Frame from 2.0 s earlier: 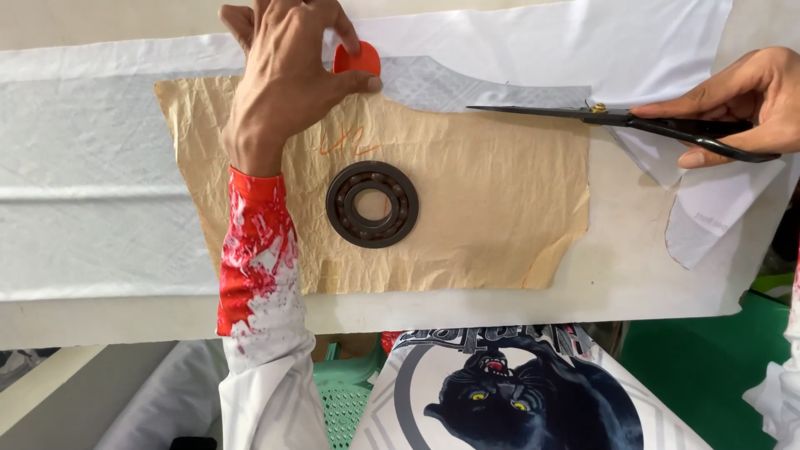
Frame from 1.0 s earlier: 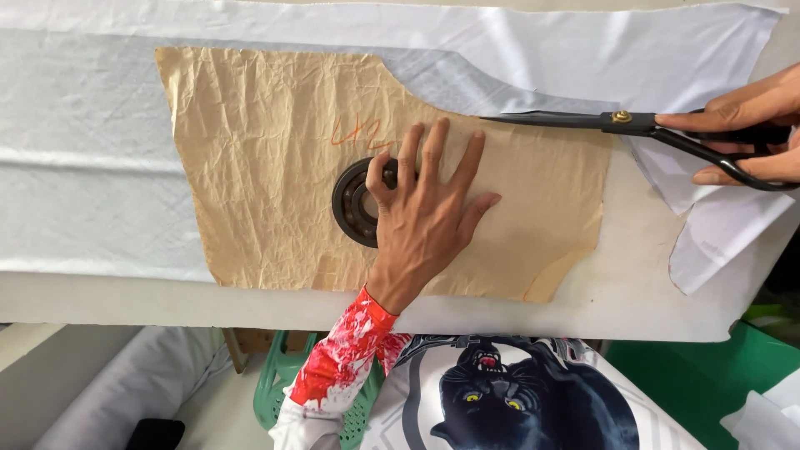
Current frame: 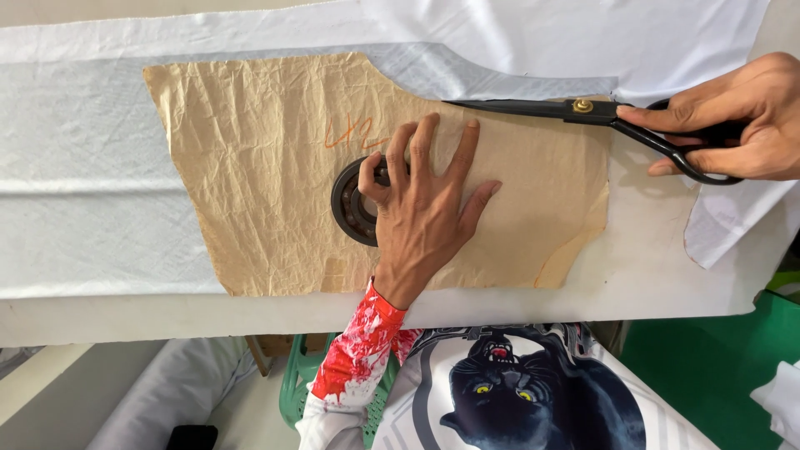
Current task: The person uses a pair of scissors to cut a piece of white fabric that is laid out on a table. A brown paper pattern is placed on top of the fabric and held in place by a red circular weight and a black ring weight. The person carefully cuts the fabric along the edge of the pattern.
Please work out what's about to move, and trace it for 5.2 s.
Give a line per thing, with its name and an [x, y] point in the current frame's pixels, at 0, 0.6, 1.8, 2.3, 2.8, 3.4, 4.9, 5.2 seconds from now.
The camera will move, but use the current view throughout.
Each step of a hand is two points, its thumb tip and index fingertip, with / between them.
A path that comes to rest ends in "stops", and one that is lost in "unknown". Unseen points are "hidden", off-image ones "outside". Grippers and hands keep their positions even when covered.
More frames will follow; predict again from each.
black tailor's scissors: [590, 112] [565, 125] [553, 127] [538, 132] [519, 146] [495, 154] [446, 155] [436, 147]
left hand: [497, 177]/[470, 129] [491, 179]/[464, 132] [492, 182]/[466, 133] [398, 140]/[389, 119] [392, 128]/[386, 102] [388, 129]/[384, 102] stops
right hand: [657, 175]/[621, 112] [618, 192]/[590, 127] [605, 188]/[578, 133] [585, 195]/[562, 142] [549, 214]/[539, 157] [511, 227]/[512, 168] [443, 228]/[454, 176] [433, 222]/[446, 167]

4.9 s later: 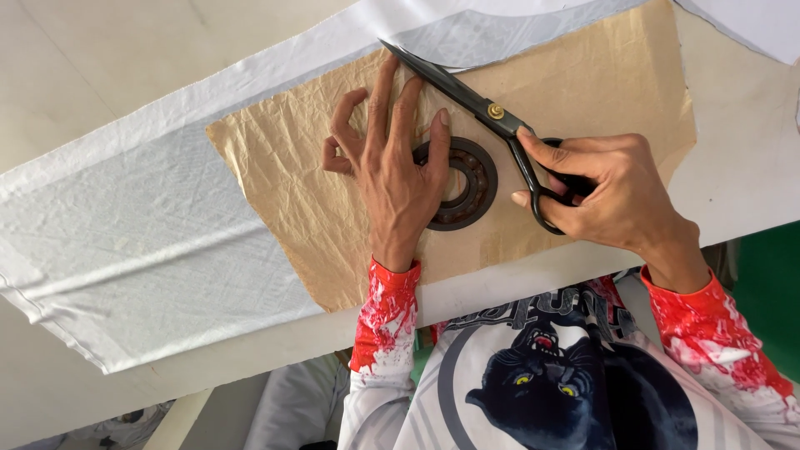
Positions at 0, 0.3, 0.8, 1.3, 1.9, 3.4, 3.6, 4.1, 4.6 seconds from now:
black tailor's scissors: [500, 117] [487, 112] [474, 108] [462, 90] [543, 37] [783, 41] stops
brown paper pattern: [451, 160] [451, 160] [451, 160] [451, 160] [451, 160] [442, 153] [443, 145] [459, 140] [488, 135]
folded white printed fabric: [231, 219] [231, 219] [231, 219] [231, 219] [231, 219] [239, 238] [247, 231] [247, 236] [230, 243]
wide white fabric offcut: [756, 19] [756, 19] [756, 19] [756, 19] outside outside stops
left hand: [436, 110]/[426, 83] [434, 111]/[425, 81] [435, 111]/[424, 81] [435, 112]/[425, 84] [442, 113]/[419, 87] [465, 229]/[408, 188] [498, 219]/[426, 159] [504, 212]/[437, 146] [499, 222]/[424, 148]
right hand: [517, 192]/[515, 135] [504, 189]/[505, 129] [488, 189]/[490, 126] [480, 180]/[480, 112] [535, 130]/[570, 45] [615, 99]/[700, 80] [624, 85]/[659, 94] [629, 93]/[670, 120] [644, 113]/[697, 140]

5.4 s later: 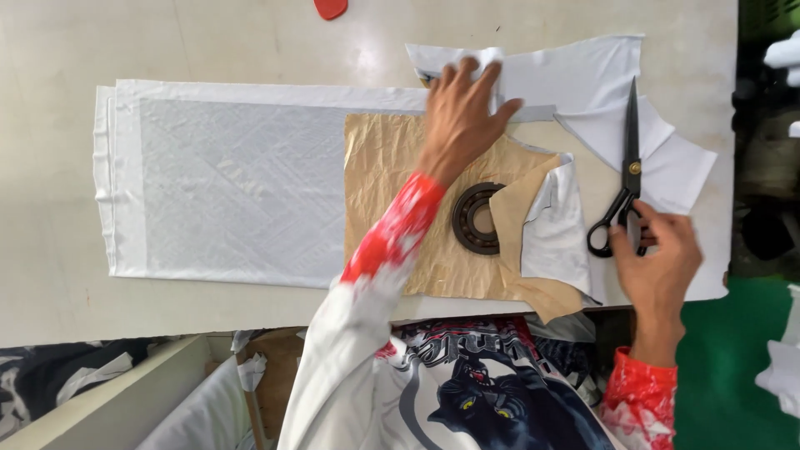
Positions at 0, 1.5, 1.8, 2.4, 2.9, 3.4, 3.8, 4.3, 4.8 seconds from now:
black tailor's scissors: [632, 172] [595, 125] [586, 120] [595, 116] [584, 113] [570, 111] [551, 109] [529, 109] [505, 110]
wide white fabric offcut: [588, 90] [596, 52] stops
left hand: [506, 98]/[498, 70] [223, 303]/[201, 336] [224, 303]/[200, 337] [226, 303]/[200, 336] stops
right hand: [620, 228]/[638, 202] [653, 142]/[613, 117] [639, 142]/[601, 112] [649, 142]/[609, 108] [640, 140]/[598, 104] [619, 140]/[579, 105] [600, 138]/[561, 105] [573, 140]/[538, 106] [547, 140]/[514, 108]

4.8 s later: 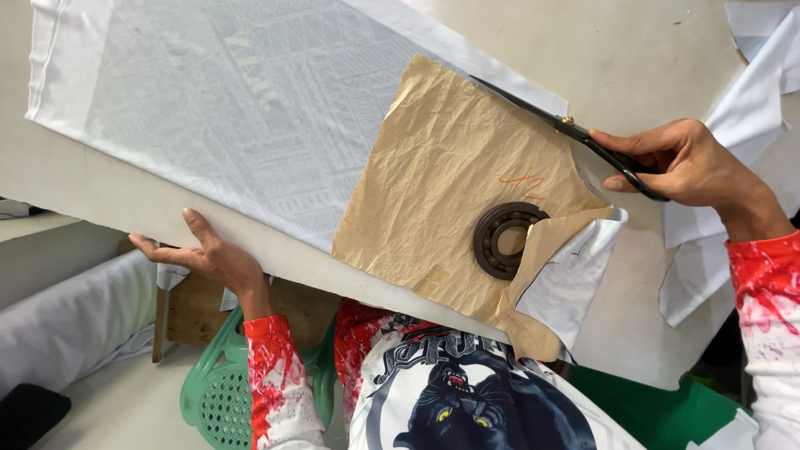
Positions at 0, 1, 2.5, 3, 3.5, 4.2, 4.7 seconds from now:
black tailor's scissors: [571, 130] [533, 111] [474, 78] [462, 68] [448, 58] [410, 37] [391, 27]
right hand: [612, 190]/[595, 138] [573, 173]/[556, 124] [515, 134]/[496, 89] [502, 126]/[482, 79] [488, 118]/[468, 68] [449, 97]/[433, 48] [430, 85]/[417, 38]

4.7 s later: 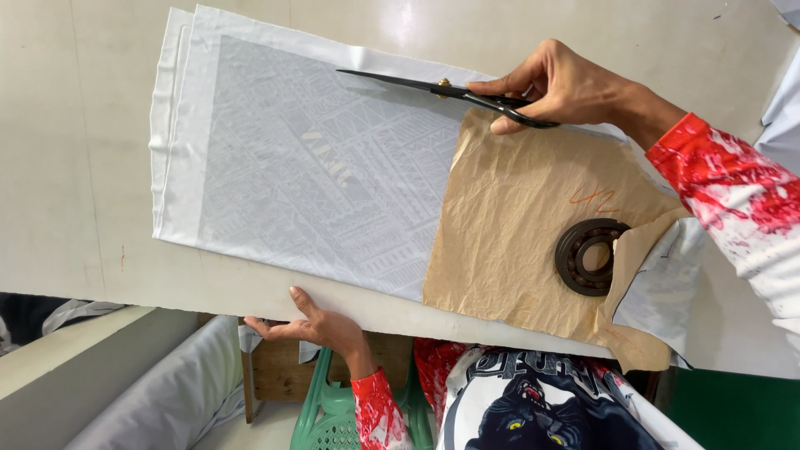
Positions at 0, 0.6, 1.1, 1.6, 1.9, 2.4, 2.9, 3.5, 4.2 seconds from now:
black tailor's scissors: [448, 91] [418, 82] [397, 79] [375, 71] [357, 71] [337, 69] [320, 62] [302, 57] [271, 44]
right hand: [495, 134]/[470, 93] [461, 123]/[439, 84] [436, 119]/[413, 82] [412, 117]/[390, 79] [394, 114]/[372, 77] [367, 109]/[353, 78] [349, 101]/[335, 77] [330, 101]/[314, 67] [298, 83]/[283, 54]

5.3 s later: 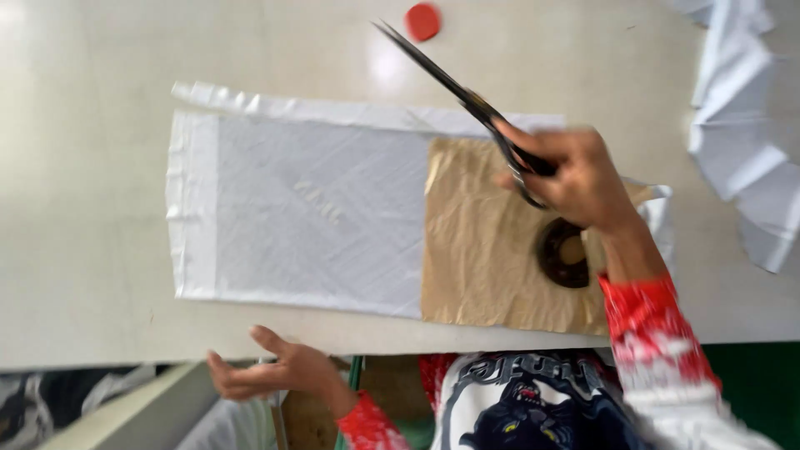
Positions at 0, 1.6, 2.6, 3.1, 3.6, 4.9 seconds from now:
black tailor's scissors: [480, 110] [748, 223] stops
black ring weight: [570, 251] [570, 251] [682, 130] [706, 108] [731, 85] [747, 94]
brown paper pattern: [519, 235] [519, 235] [630, 154] [646, 131] [663, 106] [669, 126]
folded white printed fabric: [394, 219] [394, 219] [498, 212] [539, 190] [538, 171] [525, 171]
narrow white fabric strip: [362, 114] [38, 142] [2, 180] [2, 180] [2, 180] hidden
left hand: [255, 321]/[223, 345] [21, 267]/[13, 257] [261, 235]/[223, 232] [513, 224]/[498, 179] [489, 202]/[463, 153] [326, 267]/[285, 258]
right hand: [496, 174]/[493, 123] [660, 261]/[678, 243] [775, 61]/[788, 62] unknown

